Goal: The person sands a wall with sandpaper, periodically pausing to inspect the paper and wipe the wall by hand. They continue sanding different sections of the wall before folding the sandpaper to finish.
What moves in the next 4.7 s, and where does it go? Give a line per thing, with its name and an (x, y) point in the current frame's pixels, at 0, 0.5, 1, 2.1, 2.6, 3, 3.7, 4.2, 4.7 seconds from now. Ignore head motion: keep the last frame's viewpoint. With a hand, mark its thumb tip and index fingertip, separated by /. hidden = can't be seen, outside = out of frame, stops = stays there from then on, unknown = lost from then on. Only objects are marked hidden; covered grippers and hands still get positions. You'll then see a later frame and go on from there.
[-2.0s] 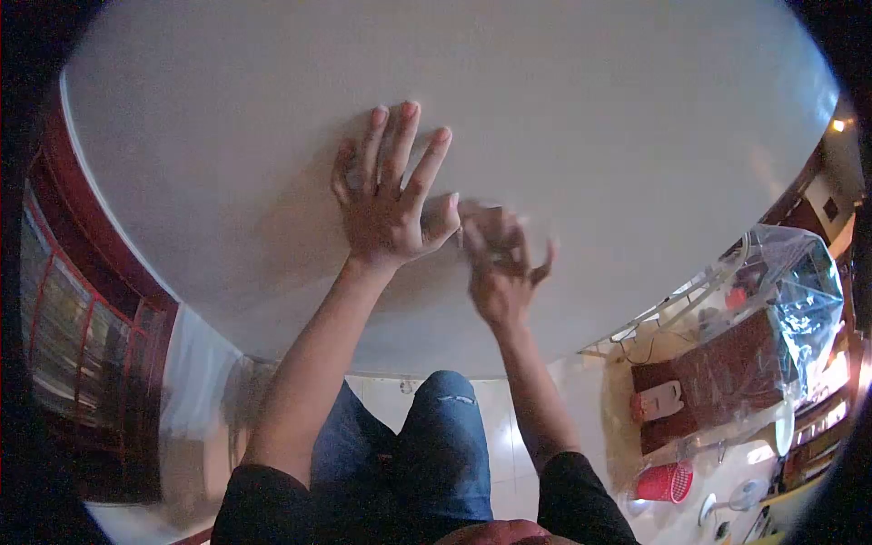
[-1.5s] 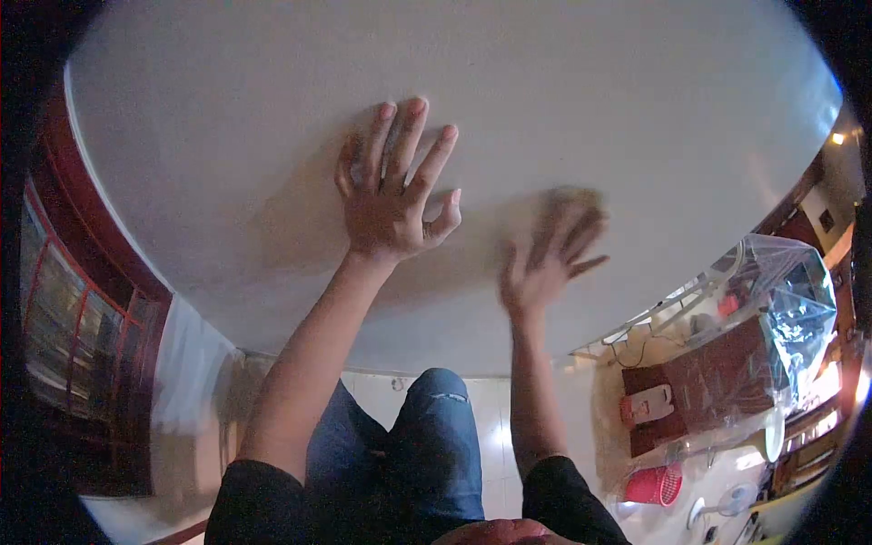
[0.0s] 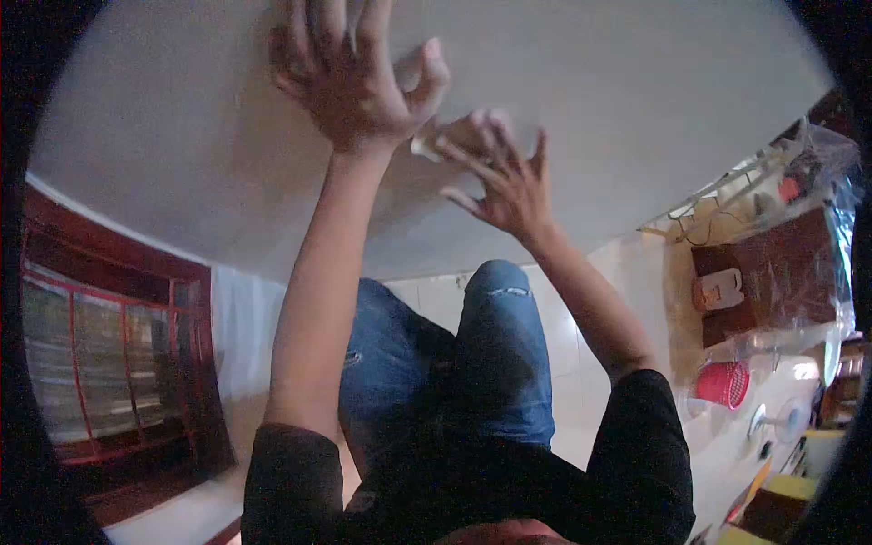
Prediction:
folded brown sandpaper: (461, 138) (503, 118) (625, 85) (493, 127) (646, 78) (655, 94) (537, 94) (663, 73) (639, 64)
right hand: (442, 197)/(442, 135) (464, 168)/(494, 111) (511, 121)/(600, 77) (459, 175)/(493, 117) (526, 103)/(598, 66) (543, 101)/(609, 68) (486, 149)/(541, 89) (551, 91)/(624, 59) (540, 96)/(606, 57)

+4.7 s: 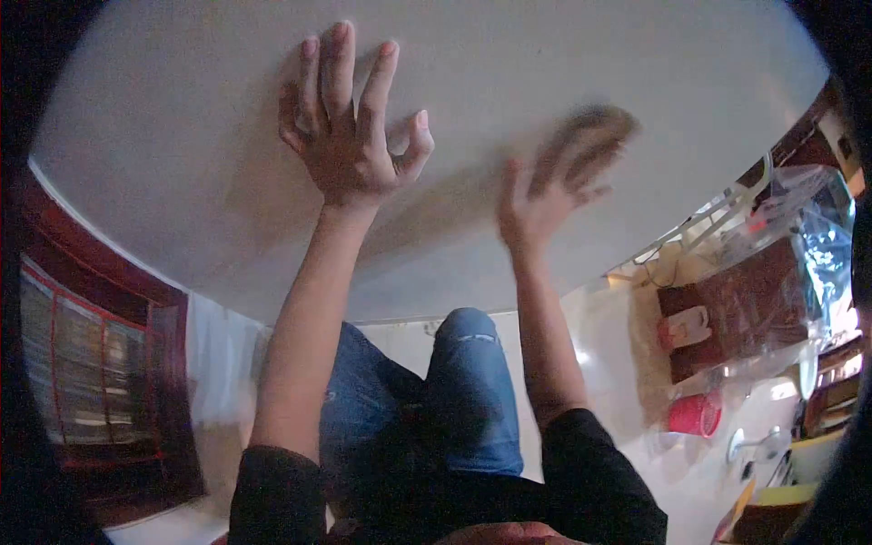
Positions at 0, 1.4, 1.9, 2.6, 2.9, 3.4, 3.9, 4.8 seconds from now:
folded brown sandpaper: (599, 131) (439, 269) (440, 330) (627, 220) hidden outside (433, 74) outside
left hand: (417, 108)/(393, 41) (402, 324)/(384, 302) (431, 375)/(421, 346) (390, 188)/(340, 118) (378, 81)/(330, 10) (334, 84)/(301, 21) (308, 89)/(310, 34) (308, 94)/(313, 35)
right hand: (508, 162)/(570, 125) (440, 305)/(440, 300) (471, 361)/(464, 359) (610, 253)/(603, 218) unknown

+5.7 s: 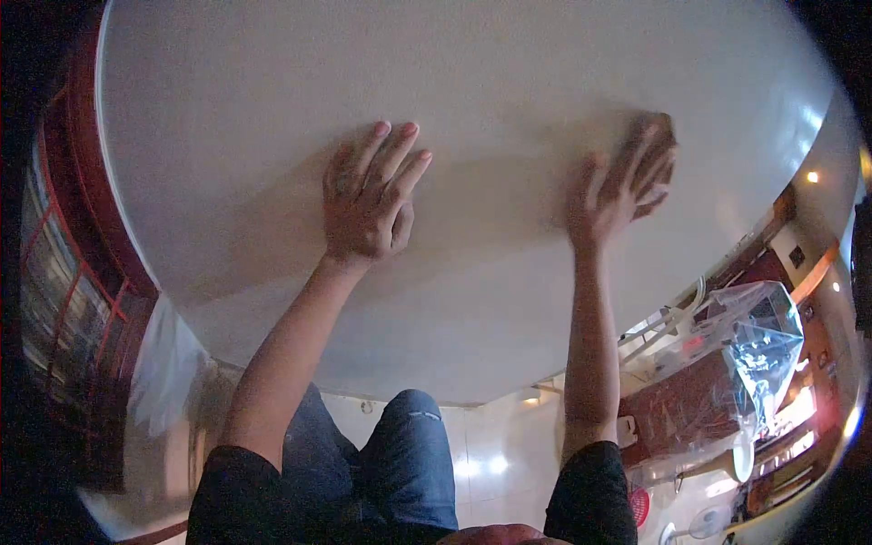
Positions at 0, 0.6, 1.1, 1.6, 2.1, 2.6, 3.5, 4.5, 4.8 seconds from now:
folded brown sandpaper: (649, 143) (485, 197) (616, 165) (588, 190) (456, 251) (585, 200) (446, 262) (442, 383) (581, 133)
right hand: (550, 160)/(621, 124) (461, 254)/(478, 194) (542, 202)/(591, 158) (514, 222)/(569, 182) (450, 310)/(447, 260) (520, 237)/(571, 199) (444, 290)/(447, 286) (427, 429)/(409, 417) (403, 361)/(380, 356)

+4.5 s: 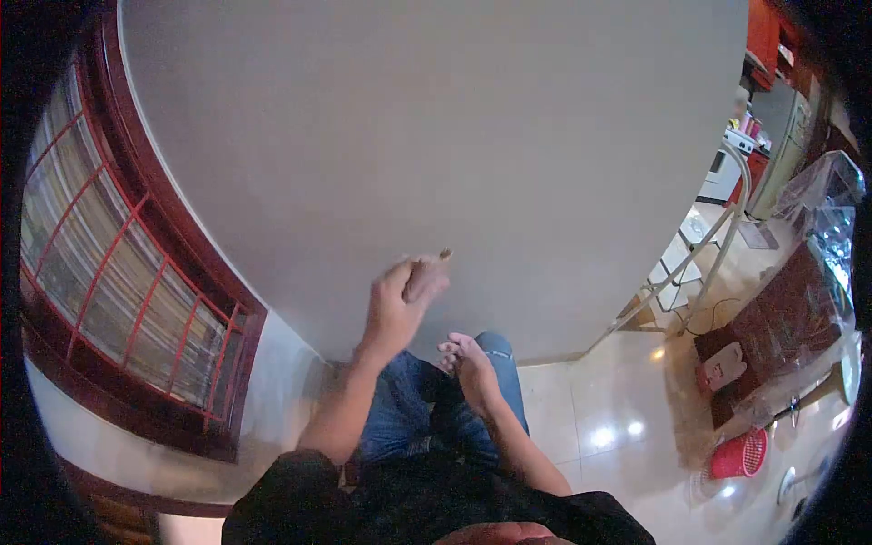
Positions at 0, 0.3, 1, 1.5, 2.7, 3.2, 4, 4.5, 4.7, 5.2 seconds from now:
folded brown sandpaper: (426, 274) (441, 72) (464, 96) (438, 97) (458, 218) (453, 201) (370, 71) (387, 103) (445, 115) (407, 75)
left hand: (441, 278)/(430, 265) (436, 88)/(442, 65) (481, 152)/(481, 99) (453, 150)/(452, 99) (446, 242)/(463, 208) (463, 236)/(470, 191) (432, 117)/(394, 66) (435, 143)/(402, 94) (472, 168)/(461, 117) (450, 117)/(424, 66)
right hand: (463, 341)/(450, 336) (464, 306)/(446, 306) (491, 306)/(458, 310) (489, 302)/(456, 314) (488, 304)/(461, 315) (488, 306)/(463, 318) (482, 305)/(461, 317) stops

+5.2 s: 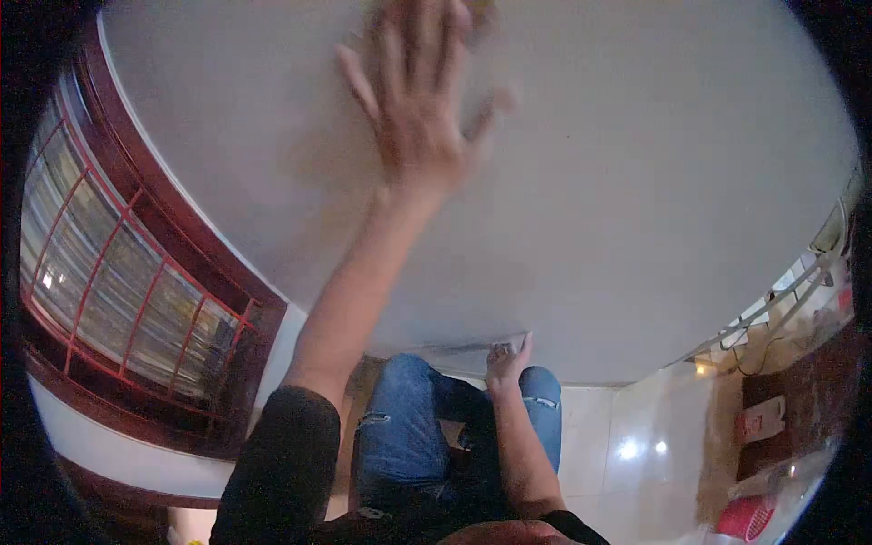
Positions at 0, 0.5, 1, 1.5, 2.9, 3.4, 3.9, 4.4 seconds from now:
folded brown sandpaper: (433, 20) (389, 23) (451, 149) (493, 172) (317, 44) (341, 20) (482, 70) (552, 237)
left hand: (513, 96)/(464, 4) (512, 89)/outside (510, 206)/(465, 136) (529, 239)/(518, 170) (428, 66)/outside (427, 87)/(370, 17) (513, 163)/(508, 78) (527, 288)/(565, 253)
right hand: (529, 332)/(506, 335) (544, 340)/(505, 344) stops

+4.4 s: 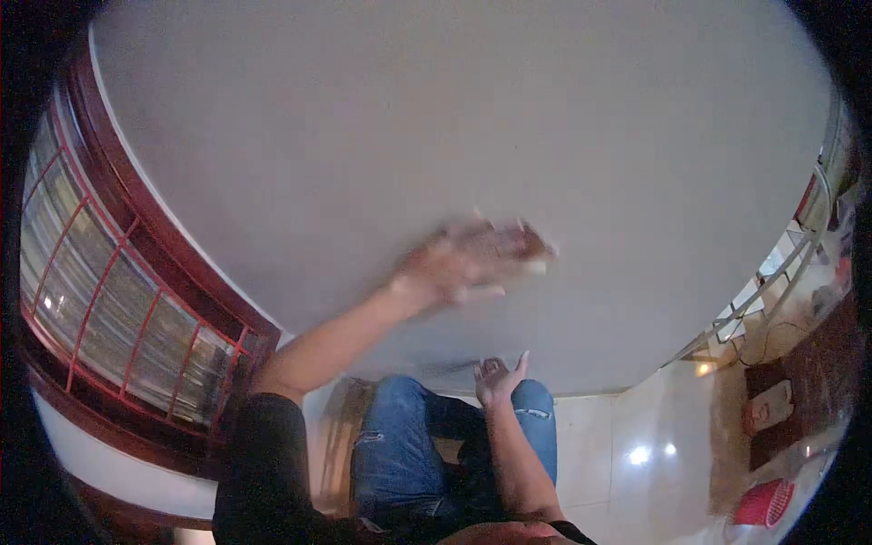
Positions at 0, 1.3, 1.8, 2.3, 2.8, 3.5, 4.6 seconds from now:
folded brown sandpaper: (518, 245) (415, 118) (506, 275) (502, 270) (408, 133) (502, 252) (423, 149)
left hand: (500, 297)/(531, 259) (464, 194)/(434, 117) (502, 316)/(520, 268) (500, 305)/(516, 270) (448, 195)/(422, 137) (497, 299)/(517, 264) (461, 207)/(441, 149)

